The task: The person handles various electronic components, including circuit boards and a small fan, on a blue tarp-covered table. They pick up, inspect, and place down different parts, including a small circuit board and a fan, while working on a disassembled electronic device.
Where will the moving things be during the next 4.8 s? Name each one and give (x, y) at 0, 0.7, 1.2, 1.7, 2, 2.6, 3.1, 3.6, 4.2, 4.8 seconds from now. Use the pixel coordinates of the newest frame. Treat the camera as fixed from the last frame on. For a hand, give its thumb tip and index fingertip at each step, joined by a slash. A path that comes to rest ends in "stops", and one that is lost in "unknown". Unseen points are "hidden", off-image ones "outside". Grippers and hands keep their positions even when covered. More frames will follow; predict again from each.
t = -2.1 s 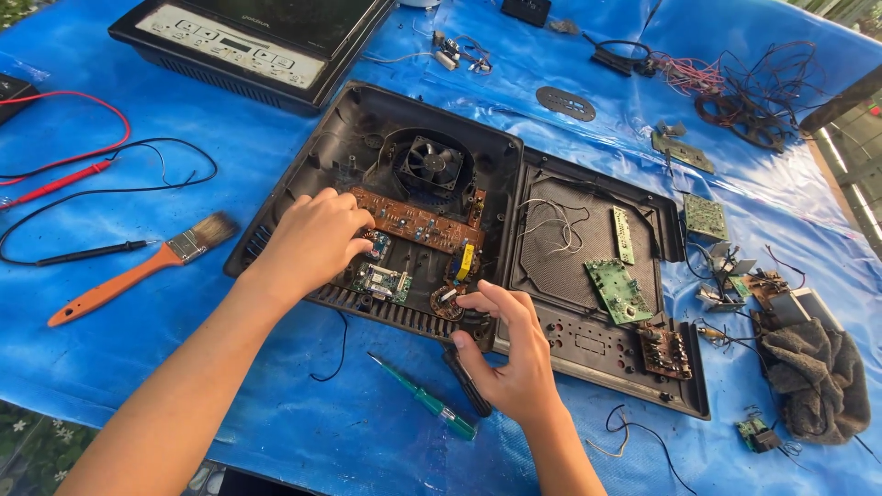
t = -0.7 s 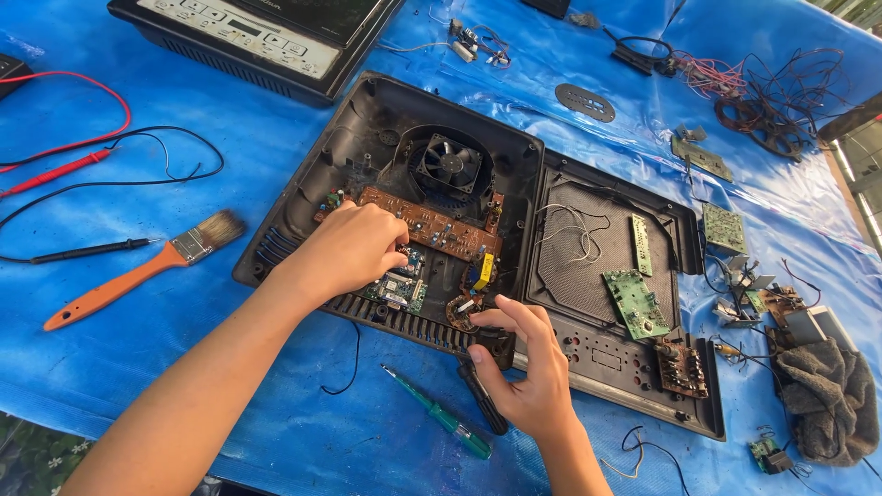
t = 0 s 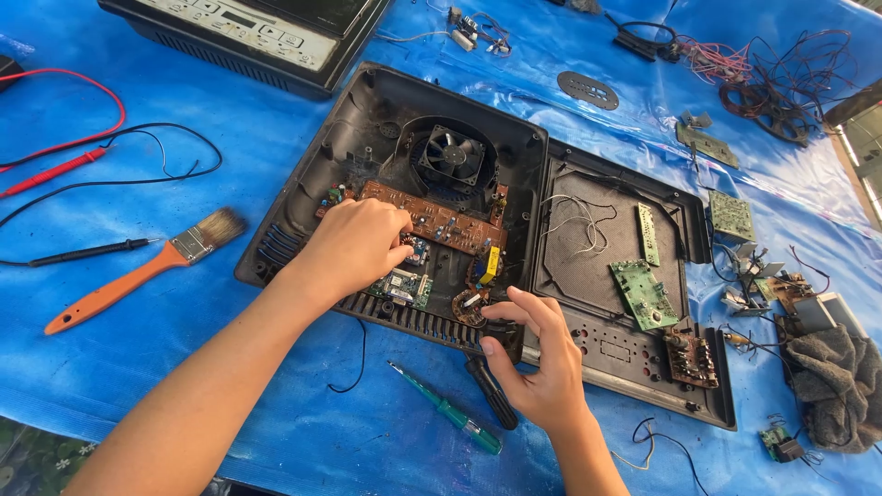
small blue circuit board with copper coil: (415, 251) (411, 248) (411, 250) (409, 250) (399, 244) (393, 248) (371, 249) (354, 264) stops
left hand: (408, 253)/(399, 232) (401, 231)/(408, 225) (408, 259)/(395, 242) (400, 255)/(417, 232) (386, 226)/(385, 231) (379, 252)/(391, 243) (358, 252)/(368, 245) (360, 250)/(356, 255) (345, 245)/(339, 265) (334, 272)/(346, 267)
right hand: (489, 338)/(511, 293) (503, 348)/(526, 304) (500, 358)/(520, 317) (497, 353)/(517, 315) (498, 352)/(518, 314) (498, 352)/(517, 315) (498, 350)/(516, 317) (499, 346)/(518, 312) (503, 346)/(522, 312) (506, 342)/(525, 311)

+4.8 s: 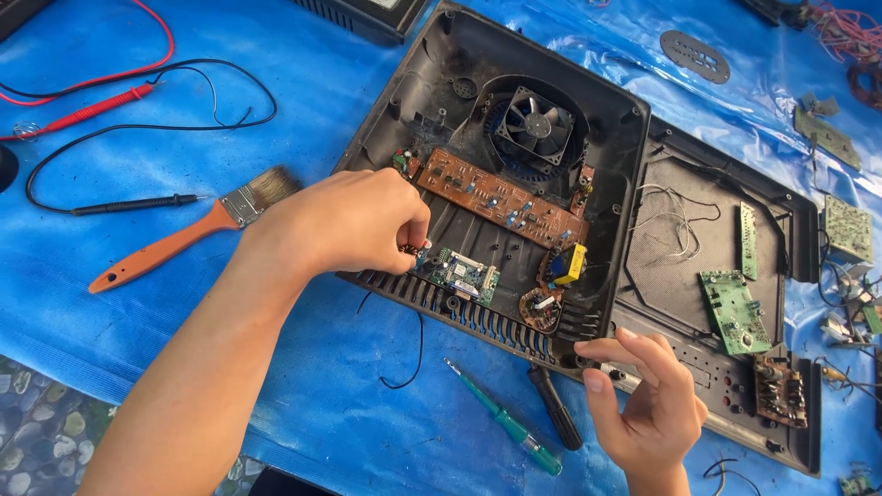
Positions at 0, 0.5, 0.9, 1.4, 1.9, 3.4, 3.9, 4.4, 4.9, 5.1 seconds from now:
small blue circuit board with copper coil: (418, 258) (415, 258) (413, 253) (423, 241) (423, 245) (408, 257) stops
left hand: (398, 260)/(410, 254) (432, 233)/(378, 249) (407, 264)/(410, 251) (420, 247)/(423, 238) (413, 249)/(415, 244) (434, 222)/(403, 247) (386, 232)/(389, 237) (383, 232)/(391, 235) (409, 249)/(410, 234) (405, 266)/(409, 241)

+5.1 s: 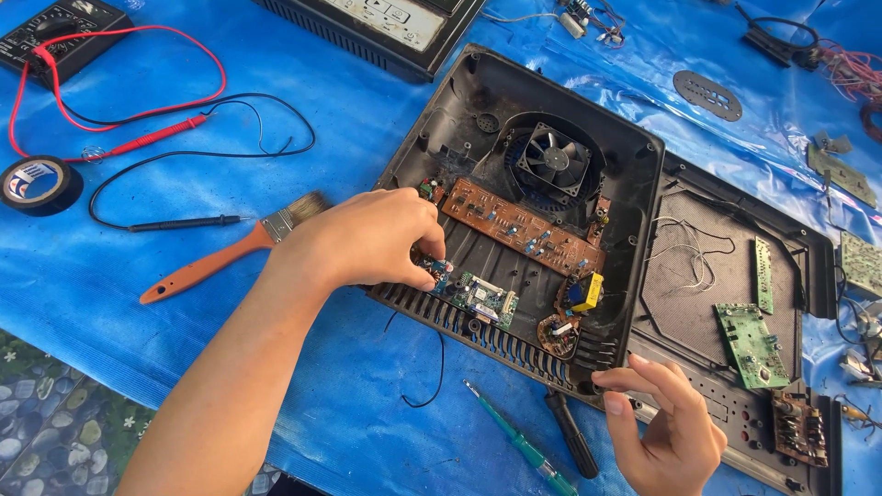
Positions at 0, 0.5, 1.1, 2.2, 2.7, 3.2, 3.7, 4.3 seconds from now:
small blue circuit board with copper coil: (436, 274) (436, 274) (442, 281) (466, 289) (466, 289) (466, 289) hidden hidden
left hand: (431, 287)/(435, 264) (432, 290)/(438, 265) (444, 267)/(444, 270) (502, 252)/(505, 246) (493, 223)/(490, 224) (520, 258)/(466, 270) (519, 270)/(507, 285) (524, 291)/(514, 298)
right hand: (613, 390)/(635, 361) (614, 389)/(635, 359) (614, 395)/(637, 362) (650, 428)/(640, 442) (615, 483)/(623, 477) (621, 445)/(646, 462) (626, 439)/(639, 454) (673, 464)/(646, 447)

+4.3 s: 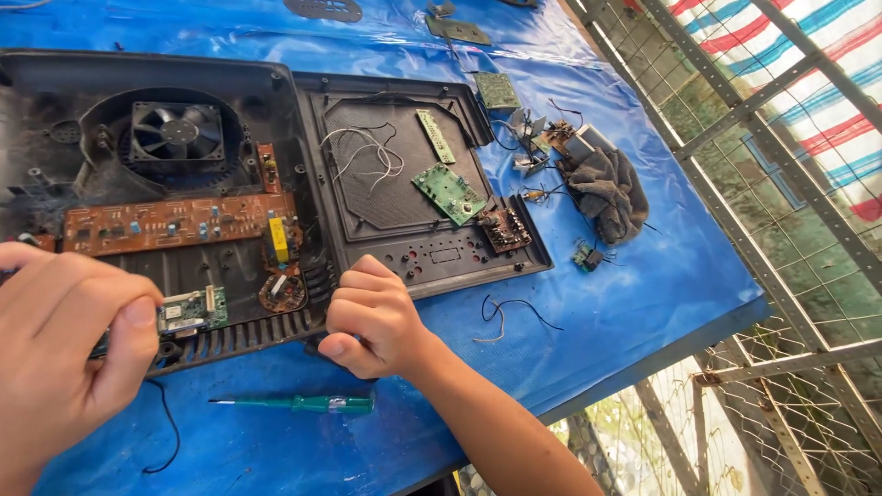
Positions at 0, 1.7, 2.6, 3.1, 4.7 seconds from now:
small green and brown circuit board: hidden hidden (546, 186) (391, 169) (380, 234)
tiny green board with black connector: (587, 258) (585, 252) (563, 261) stops
right hand: (325, 345)/(349, 337) (567, 258)/(589, 243) (544, 173)/(558, 163) (408, 166)/(399, 167) (389, 239)/(404, 219)

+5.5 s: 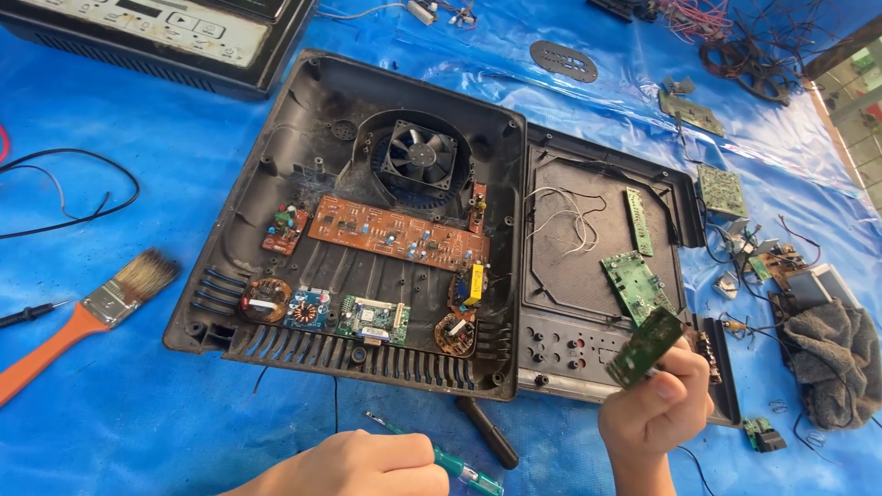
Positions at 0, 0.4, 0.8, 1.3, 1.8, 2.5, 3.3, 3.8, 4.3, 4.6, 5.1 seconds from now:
small green and brown circuit board: (645, 347) (629, 334) (590, 317) (510, 370) (480, 394) (482, 390) (458, 382) (458, 387) (841, 371) (803, 371) (750, 371)
right hand: (666, 377)/(648, 365) (638, 346)/(650, 334) (611, 335)/(625, 323) (535, 390)/(541, 370) (508, 408)/(515, 385) (522, 414)/(517, 380) (515, 407)/(523, 385) (508, 411)/(524, 395) (825, 341)/(829, 342) (707, 306)/(746, 291) (649, 312)/(716, 275)

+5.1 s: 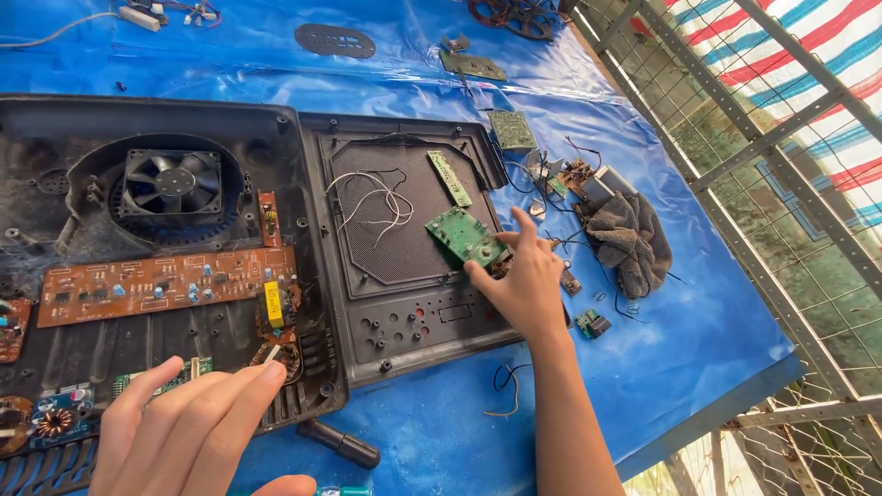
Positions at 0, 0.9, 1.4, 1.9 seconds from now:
wide green circuit board: (467, 240) (569, 237) stops
narrow green circuit board strip: (449, 179) (455, 176) (458, 172) (556, 181)
right hand: (469, 266)/(512, 211) (470, 199)/(482, 183) (484, 181)/(485, 155) (578, 181)/(593, 166)

